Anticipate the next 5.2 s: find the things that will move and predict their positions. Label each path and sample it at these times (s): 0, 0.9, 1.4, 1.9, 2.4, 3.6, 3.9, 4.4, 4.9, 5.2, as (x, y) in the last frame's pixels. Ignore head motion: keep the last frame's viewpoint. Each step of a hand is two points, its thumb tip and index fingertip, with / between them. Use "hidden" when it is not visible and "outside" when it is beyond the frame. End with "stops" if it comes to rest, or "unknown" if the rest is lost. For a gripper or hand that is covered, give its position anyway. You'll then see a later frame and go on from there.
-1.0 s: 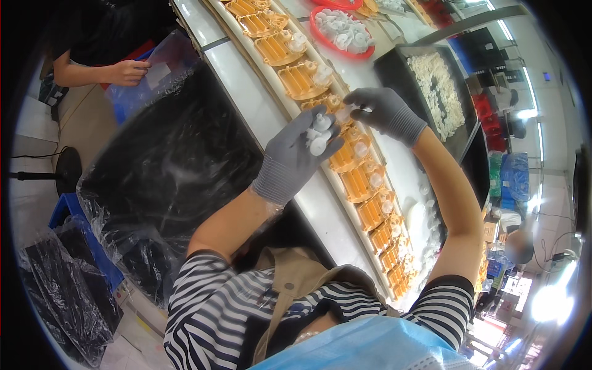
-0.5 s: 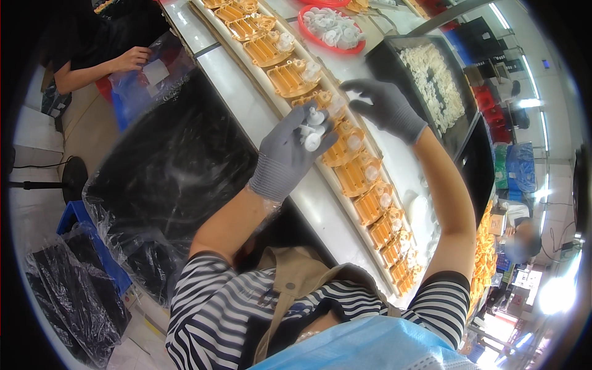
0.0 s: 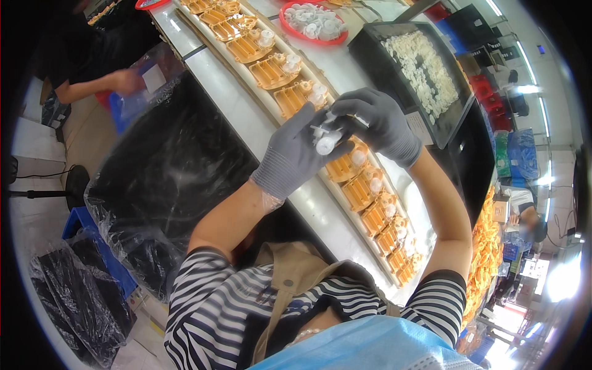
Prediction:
bunch of small white plastic parts: (326, 138) (342, 160) (325, 164) (324, 159) (322, 156) (338, 176) (333, 186) (336, 174) stops
translucent plastic gear: (321, 96) (321, 96) (321, 96) (339, 123) (361, 157) (361, 157) (361, 157) (360, 150) stops
left hand: (307, 102)/(333, 108) (328, 122)/(349, 128) (316, 127)/(338, 136) (311, 125)/(332, 131) (306, 123)/(331, 131) (327, 141)/(351, 148) (330, 154)/(347, 162) (324, 148)/(347, 153) (323, 145)/(344, 151) (322, 144)/(343, 149)
right hand: (343, 123)/(339, 113) (356, 144)/(354, 131) (361, 118)/(357, 104) (352, 120)/(338, 104) (347, 120)/(334, 98) (379, 171)/(380, 156) (375, 148)/(365, 132) (366, 147)/(355, 132) (365, 147)/(358, 135) (365, 145)/(358, 129)

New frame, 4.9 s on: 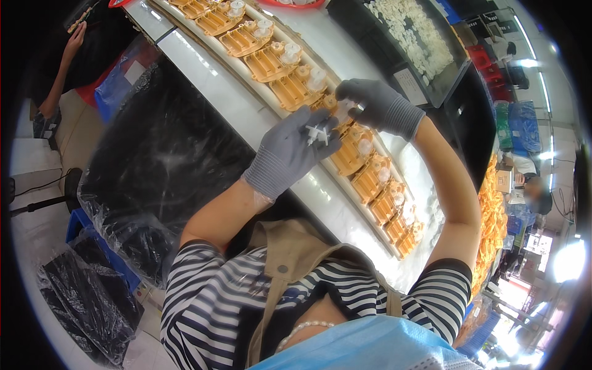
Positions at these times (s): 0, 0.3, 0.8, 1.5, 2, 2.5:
bunch of small white plastic parts: (318, 134) (317, 132) (319, 133) (335, 139) (343, 161) (340, 174)
translucent plastic gear: (343, 110) (343, 108) (342, 108) (356, 128) (366, 143) (366, 143)
small white plastic part: hidden hidden hidden hidden (384, 132) (370, 131)
left hand: (302, 106)/(327, 112) (301, 105)/(326, 110) (302, 106)/(326, 111) (316, 109)/(348, 115) (331, 136)/(354, 143) (326, 151)/(354, 154)
right hand: (351, 108)/(343, 95) (351, 105)/(342, 89) (349, 107)/(335, 88) (348, 153)/(354, 136) (390, 137)/(385, 119) (372, 135)/(359, 116)

